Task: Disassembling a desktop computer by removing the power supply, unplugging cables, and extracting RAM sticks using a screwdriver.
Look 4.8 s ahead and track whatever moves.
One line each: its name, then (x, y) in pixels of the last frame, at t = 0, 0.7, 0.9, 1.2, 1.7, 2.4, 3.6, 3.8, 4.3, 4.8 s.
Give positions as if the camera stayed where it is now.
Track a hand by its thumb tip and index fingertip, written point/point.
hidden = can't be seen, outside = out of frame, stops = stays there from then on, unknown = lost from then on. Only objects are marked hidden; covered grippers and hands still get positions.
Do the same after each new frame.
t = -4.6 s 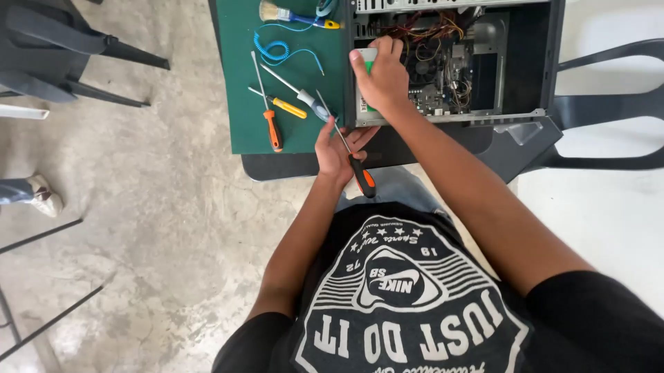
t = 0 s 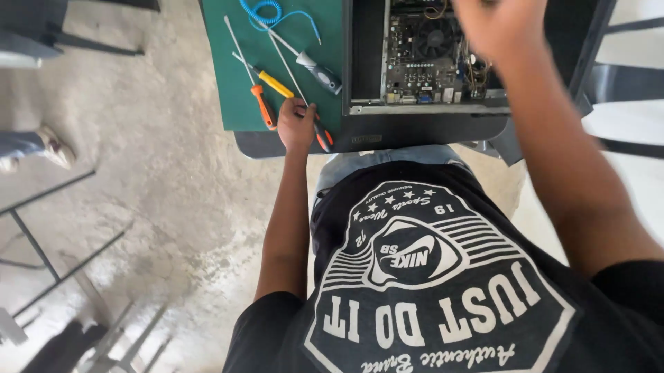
large black and orange screwdriver: (309, 111) (315, 157) (386, 185) (515, 123) (470, 51) (448, 39) (424, 44) (419, 61) (418, 53) (425, 73)
left hand: (311, 107)/(302, 105) (311, 148)/(317, 135) (381, 180)/(391, 173) (381, 76)/(403, 54) (396, 91)/(434, 52) (405, 80)/(420, 51) (405, 61)/(406, 60) (409, 64)/(412, 60) (407, 57)/(395, 81) (413, 67)/(417, 64)

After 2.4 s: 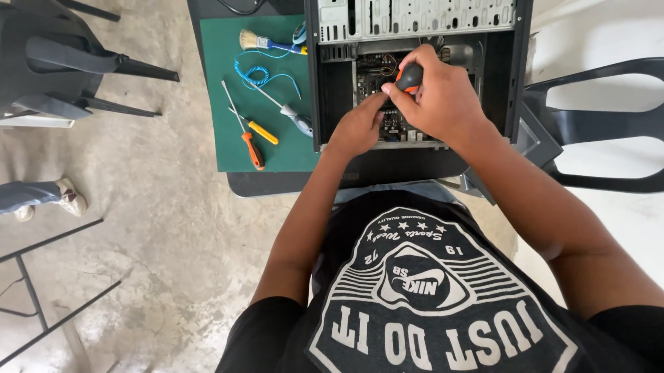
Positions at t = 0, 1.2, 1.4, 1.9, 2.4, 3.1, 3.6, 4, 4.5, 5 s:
large black and orange screwdriver: (407, 79) (387, 84) (384, 97) (383, 90) (389, 104) hidden hidden hidden hidden hidden
left hand: (380, 116)/(390, 92) (380, 101)/(381, 101) (382, 103)/(385, 101) (379, 97)/(371, 117) (384, 104)/(387, 101) (379, 105)/(382, 108) (380, 108)/(381, 112) (384, 102)/(379, 111) (300, 117)/(296, 120) (249, 152)/(242, 145)
right hand: (387, 92)/(405, 74) (369, 94)/(384, 78) (374, 112)/(377, 97) (374, 100)/(398, 93) (392, 116)/(377, 103) (367, 117)/(364, 87) (403, 117)/(386, 122) (375, 104)/(402, 88) (389, 121)/(402, 123) (350, 137)/(376, 122)

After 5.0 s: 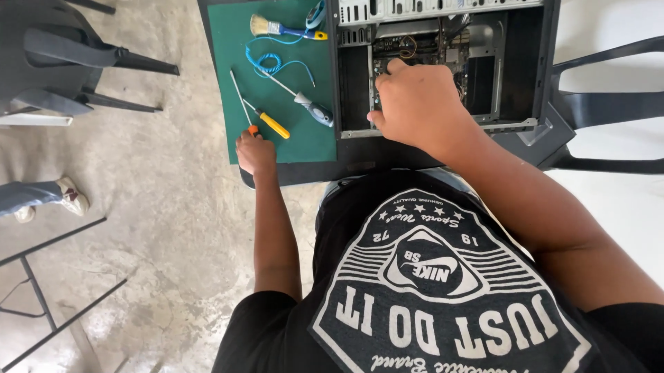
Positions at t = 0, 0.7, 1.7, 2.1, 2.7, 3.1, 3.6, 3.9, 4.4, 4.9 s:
orange-handled flathead screwdriver: (250, 123) (265, 99) (258, 110) (258, 110) (258, 110) (258, 110) (259, 103) (256, 106) (256, 94) (257, 106)
small yellow screwdriver: (269, 121) (278, 120) (272, 124) (272, 124) (272, 124) (272, 124) (279, 118) (267, 119) (274, 136) (272, 127)
grey-handled screwdriver: (299, 97) (299, 97) (295, 96) (283, 150) (215, 143) (240, 105) (242, 100) (235, 102) (233, 93) (220, 68)
left hand: (257, 138)/(250, 132) (290, 120)/(270, 101) (311, 92)/(293, 104) (299, 156)/(293, 167) (231, 143)/(235, 137) (256, 112)/(233, 96) (292, 130)/(255, 102) (272, 129)/(247, 107) (282, 105)/(268, 111) (255, 73)/(249, 83)
right hand: (371, 114)/(398, 97) (379, 97)/(400, 84) (372, 86)/(396, 74) (375, 81)/(400, 73) (373, 74)/(397, 70) (375, 74)/(399, 71) (375, 67)/(399, 64) (379, 67)/(402, 64) (376, 65)/(400, 62) (379, 70)/(401, 67)

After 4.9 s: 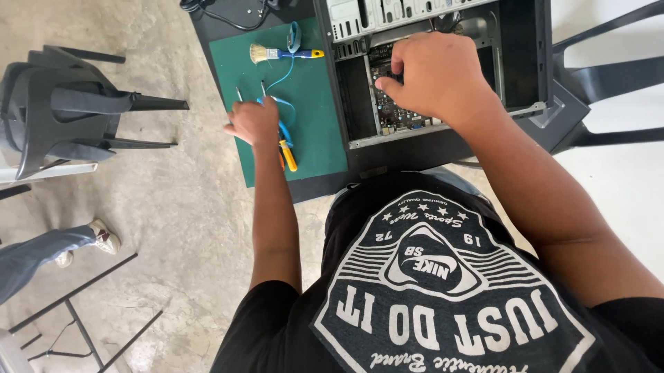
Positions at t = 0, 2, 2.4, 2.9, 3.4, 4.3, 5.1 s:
large black and orange screwdriver: hidden (416, 53) (404, 61) (382, 76) hidden hidden hidden
grey-handled screwdriver: (241, 99) (241, 99) (241, 99) (241, 99) (241, 99) (250, 134) (253, 137)
paintbrush with blue and yellow handle: (284, 54) (284, 54) (288, 54) (290, 78) (309, 128) (295, 131) (295, 131)
left hand: (262, 100)/(256, 110) outside (283, 44)/(270, 44) (295, 67)/(290, 59) (313, 138)/(304, 122) (231, 144)/(233, 151) (410, 80)/(410, 78)
right hand: (380, 81)/(401, 74) (397, 52)/(420, 53) (386, 61)/(408, 59) (365, 76)/(386, 68) (421, 78)/(415, 67) (386, 78)/(424, 47) (397, 66)/(415, 28)

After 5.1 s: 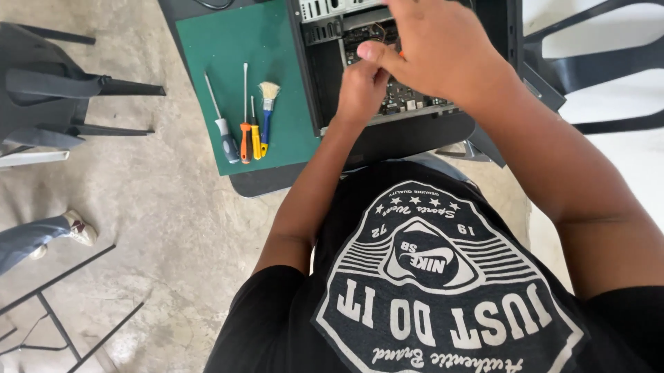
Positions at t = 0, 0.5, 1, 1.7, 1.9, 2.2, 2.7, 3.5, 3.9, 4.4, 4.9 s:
large black and orange screwdriver: hidden (400, 44) (413, 36) (451, 29) (443, 32) (443, 32) (433, 58) (433, 60) (429, 62) (433, 56) (408, 53)
left hand: (387, 66)/(388, 63) (391, 67)/(397, 61) (386, 65)/(394, 54) (413, 65)/(422, 56) (408, 64)/(417, 54) (410, 63)/(419, 54) (410, 68)/(420, 59) (411, 69)/(424, 58) (415, 69)/(420, 61) (421, 71)/(428, 70) (415, 69)/(405, 65)
right hand: (368, 48)/(388, 8) (387, 53)/(401, 34) (393, 49)/(408, 30) (435, 35)/(453, 19) (427, 39)/(444, 20) (426, 38)/(443, 16) (424, 38)/(471, 51) (428, 46)/(459, 48) (413, 40)/(456, 59) (435, 75)/(425, 52) (431, 67)/(430, 39)

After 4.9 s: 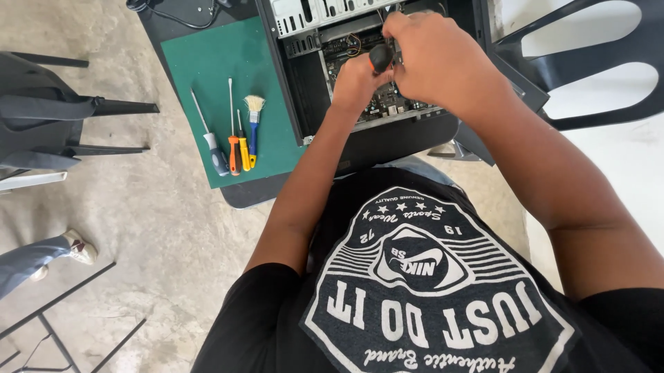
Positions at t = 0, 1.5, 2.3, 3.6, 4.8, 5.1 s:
large black and orange screwdriver: (381, 59) (398, 49) (407, 57) (409, 57) (412, 4) outside
left hand: (392, 73)/(381, 70) (386, 56)/(386, 61) (399, 72)/(403, 64) (394, 58)/(389, 72) (391, 30)/(395, 32) (389, 17)/(395, 19)
right hand: (400, 71)/(396, 45) (384, 61)/(395, 44) (394, 72)/(396, 47) (385, 63)/(397, 43) (382, 1)/(404, 1) outside

